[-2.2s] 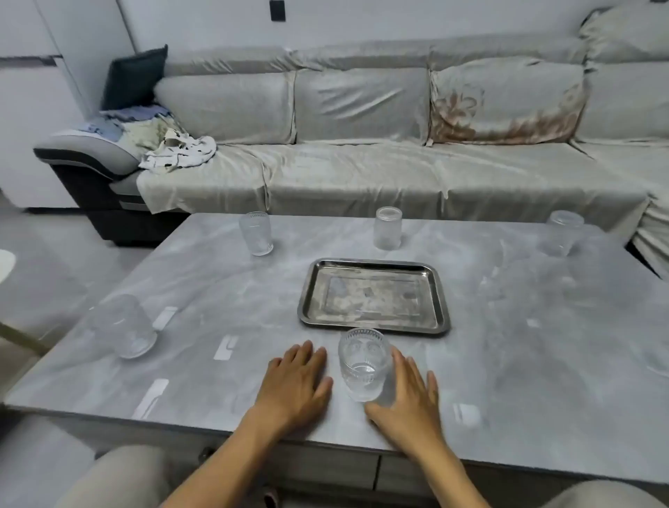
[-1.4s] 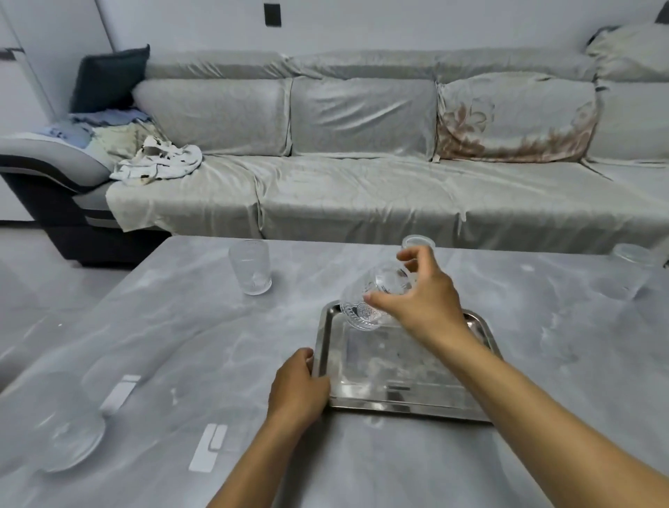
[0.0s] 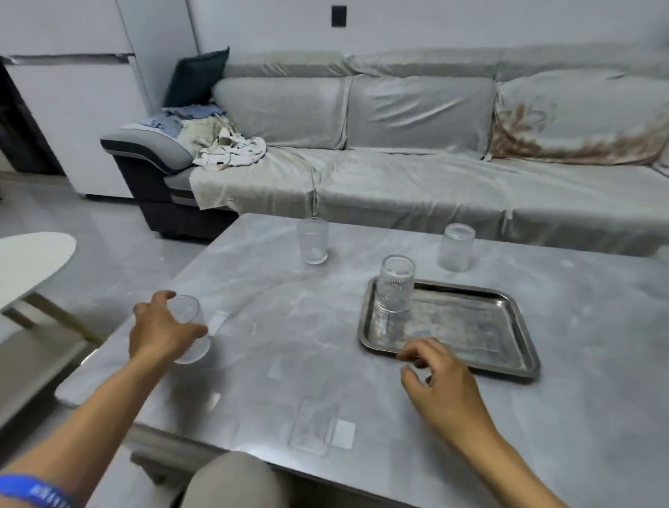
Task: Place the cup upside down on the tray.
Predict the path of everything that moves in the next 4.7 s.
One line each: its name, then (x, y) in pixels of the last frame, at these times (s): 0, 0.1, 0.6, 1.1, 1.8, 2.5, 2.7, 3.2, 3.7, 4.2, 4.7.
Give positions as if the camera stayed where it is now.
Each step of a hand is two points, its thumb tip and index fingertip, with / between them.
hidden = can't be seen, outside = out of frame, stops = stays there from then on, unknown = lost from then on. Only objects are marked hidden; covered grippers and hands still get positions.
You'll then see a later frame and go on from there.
clear ribbed glass cup: (186, 328) (196, 319) (445, 307) (463, 290) (435, 287) stops
clear ribbed glass cup: outside outside outside outside outside outside outside outside (483, 305) (478, 295) (478, 296)
left hand: (208, 330)/(174, 298) (225, 314)/(186, 282) (463, 337)/(439, 272) (370, 317)/(360, 301) (367, 318)/(374, 310) (500, 359)/(492, 320) (510, 362)/(505, 327) (513, 356)/(507, 326) (505, 327)/(473, 298) (481, 326)/(459, 278) (430, 343)/(436, 339)
right hand: (406, 371)/(398, 362) (411, 372)/(405, 364) (457, 306)/(426, 313) (443, 299)/(484, 264) (420, 305)/(460, 276) outside outside outside (507, 322)/(512, 302) (465, 319)/(486, 285) (463, 309)/(488, 290)

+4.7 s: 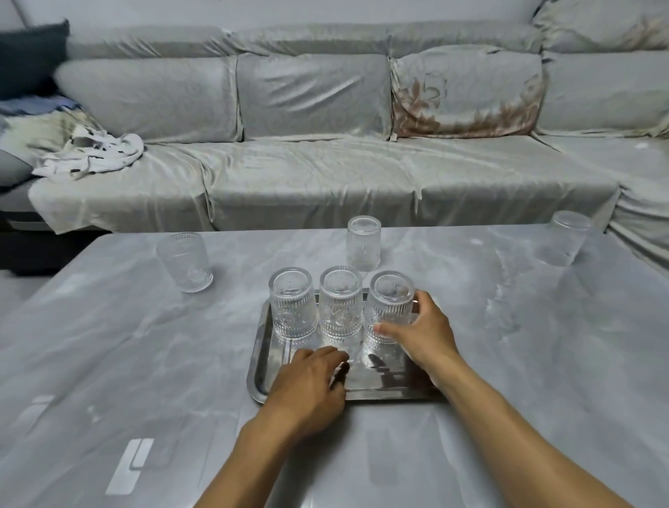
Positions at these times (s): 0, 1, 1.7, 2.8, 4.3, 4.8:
clear ribbed glass cup: (185, 262) (185, 262) (187, 263) (314, 342) (284, 343) (284, 343)
clear ribbed glass cup: (364, 242) (364, 242) (364, 242) (364, 242) (362, 243) (383, 201)
left hand: (339, 379)/(348, 368) (311, 361)/(313, 348) (195, 274)/(187, 269) (251, 368)/(257, 354) (238, 290)/(267, 293) (241, 291)/(260, 296)
right hand: (374, 325)/(399, 294) (335, 360)/(324, 328) (292, 369)/(272, 347) (288, 359)/(310, 299) (356, 244)/(364, 212) (375, 214)/(395, 182)

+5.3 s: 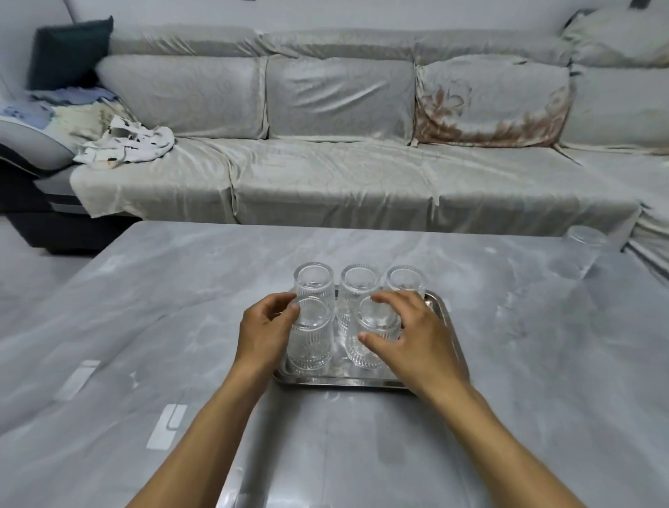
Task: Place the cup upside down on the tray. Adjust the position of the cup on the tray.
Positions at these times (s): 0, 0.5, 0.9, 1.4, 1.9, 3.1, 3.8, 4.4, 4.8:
clear ribbed glass cup: (373, 331) (359, 334) stops
clear ribbed glass cup: (579, 251) (579, 251) (579, 251) (579, 251) (581, 250) (459, 319) (419, 332) (416, 336) (413, 336)
left hand: (298, 304)/(301, 297) (297, 305)/(301, 297) (296, 299)/(299, 295) (498, 350)/(502, 319) (551, 355)/(525, 303) (289, 331)/(293, 310) (311, 343)/(300, 311) (316, 347)/(300, 310) (310, 350)/(299, 309)
right hand: (362, 335)/(371, 297) (346, 336)/(356, 300) (345, 338)/(359, 299) (563, 278)/(567, 273) (569, 260)/(600, 236) (456, 314)/(496, 287) (403, 336)/(433, 302) (396, 342)/(430, 305) (391, 343)/(427, 304)

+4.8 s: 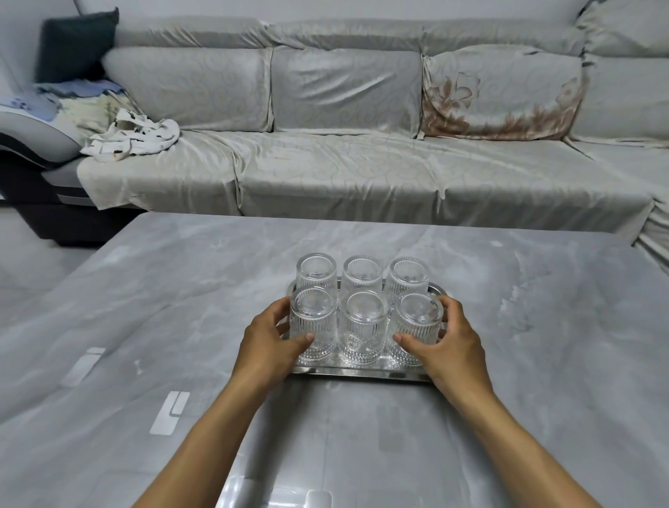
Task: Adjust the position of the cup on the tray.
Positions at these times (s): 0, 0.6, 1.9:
left hand: (312, 339)/(301, 299) (297, 358)/(309, 319) (379, 305)/(369, 257)
right hand: (393, 334)/(430, 295) (411, 362)/(428, 302) (404, 275)/(397, 252)

